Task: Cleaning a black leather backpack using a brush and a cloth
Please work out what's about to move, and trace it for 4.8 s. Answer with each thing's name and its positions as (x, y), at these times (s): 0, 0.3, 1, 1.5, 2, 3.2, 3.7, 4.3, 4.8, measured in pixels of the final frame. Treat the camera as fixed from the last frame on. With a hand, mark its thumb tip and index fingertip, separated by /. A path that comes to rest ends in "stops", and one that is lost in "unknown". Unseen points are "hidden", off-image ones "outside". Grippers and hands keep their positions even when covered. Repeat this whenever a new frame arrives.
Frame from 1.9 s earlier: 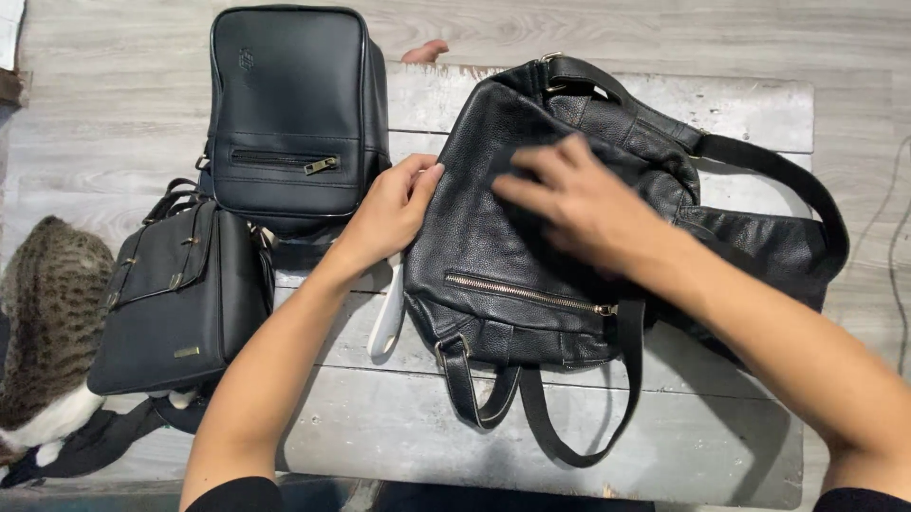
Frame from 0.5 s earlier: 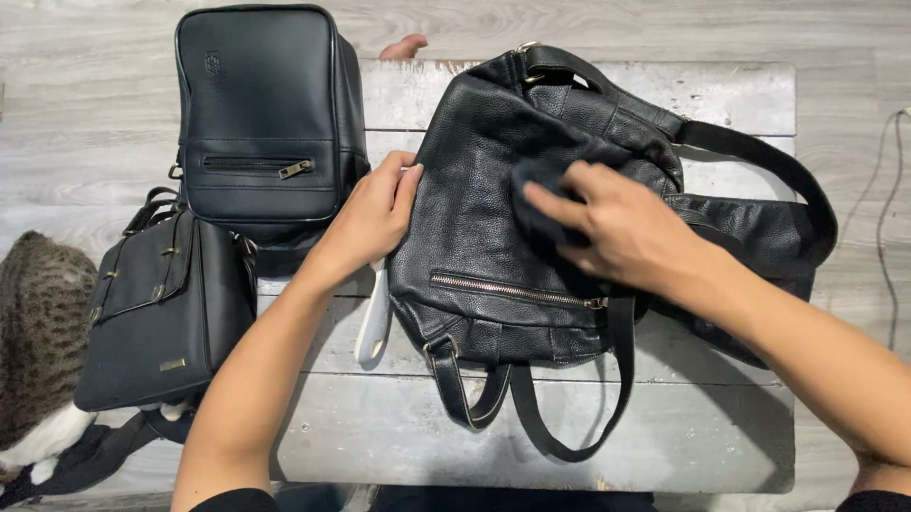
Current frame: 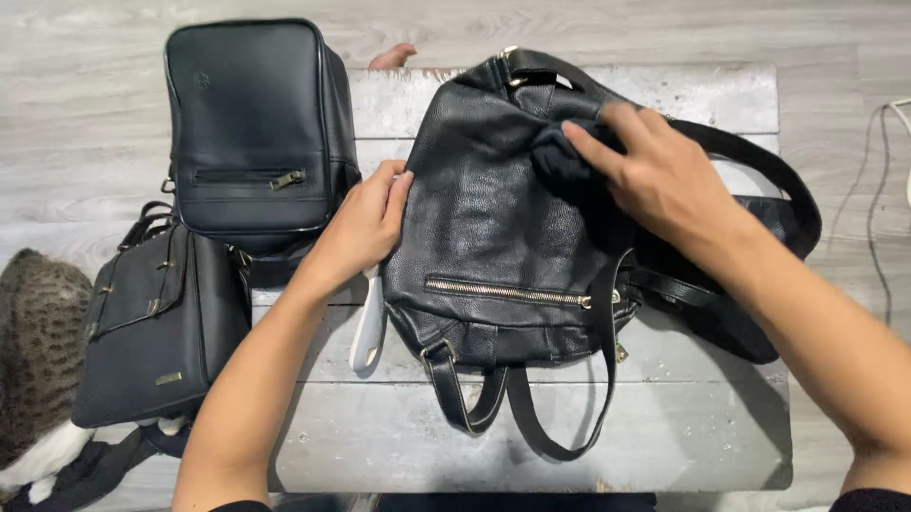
dark navy cloth: (572, 156) (545, 225) (570, 225) (587, 261) (569, 260) (446, 295) (529, 310) (402, 286) (574, 301)
right hand: (608, 172)/(570, 134) (584, 268)/(536, 230) (614, 258)/(562, 209) (627, 271)/(590, 228) (612, 301)/(570, 252) (472, 307)/(441, 286) (569, 339)/(543, 315) (428, 300)/(400, 288) (604, 341)/(590, 304)

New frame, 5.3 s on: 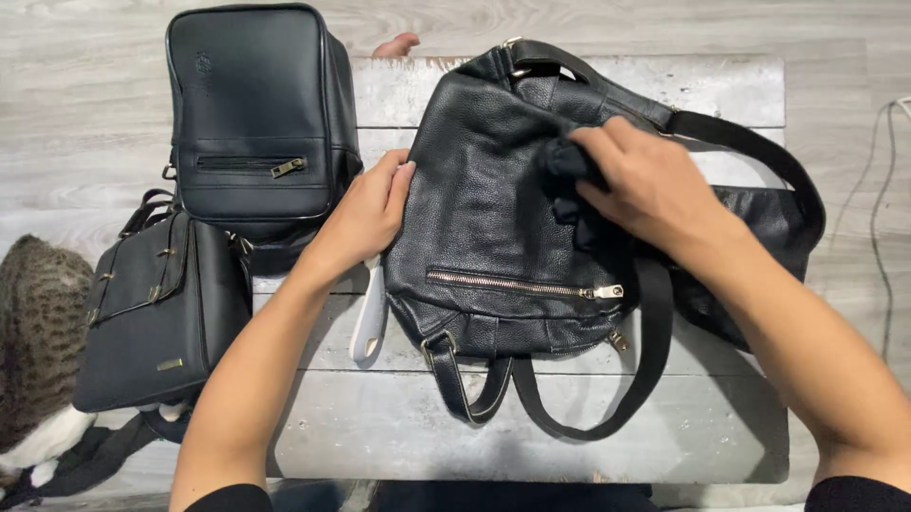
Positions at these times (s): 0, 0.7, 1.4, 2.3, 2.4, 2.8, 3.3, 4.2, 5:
black leather backpack: (527, 213) (529, 223) (539, 212) (539, 212) (539, 212) (539, 212) (539, 212) (538, 218) (529, 252)
dark navy cloth: (578, 188) (467, 140) (478, 271) (330, 286) (329, 287) (346, 320) (358, 332) (358, 332) (377, 146)
white and grey brush: (373, 299) (373, 299) (373, 299) (377, 275) (379, 280) (479, 313) (758, 95) (658, 105) (666, 198)
left hand: (411, 167)/(420, 171) (410, 167)/(428, 160) (470, 271)/(471, 200) (322, 280)/(297, 261) (321, 273)/(304, 255) (350, 292)/(344, 267) (417, 220)/(388, 171) (396, 305)/(353, 242) (370, 172)/(383, 103)
right hand: (585, 185)/(577, 134) (486, 188)/(456, 167) (513, 317)/(467, 238) (366, 360)/(365, 354) (366, 374)/(372, 367) (529, 358)/(542, 314) (752, 206)/(735, 150) (634, 155)/(665, 148) (641, 226)/(685, 236)

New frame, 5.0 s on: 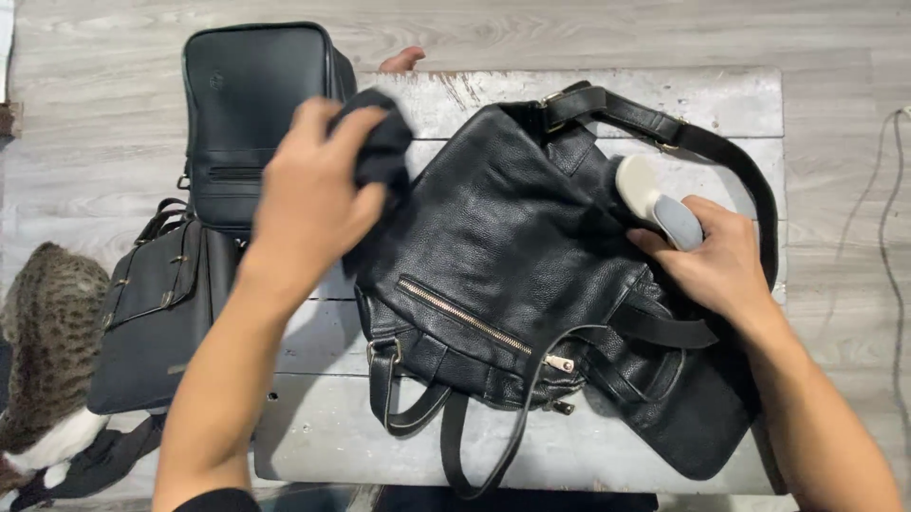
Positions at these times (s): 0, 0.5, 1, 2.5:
dark navy cloth: (370, 156) (414, 128) (399, 114) (399, 114)
left hand: (366, 181)/(379, 115) (421, 148)/(431, 101) (420, 245)/(382, 235) (563, 236)/(599, 191)
right hand: (634, 234)/(677, 244) (633, 236)/(668, 244) (638, 240)/(680, 249) (553, 333)/(611, 317)

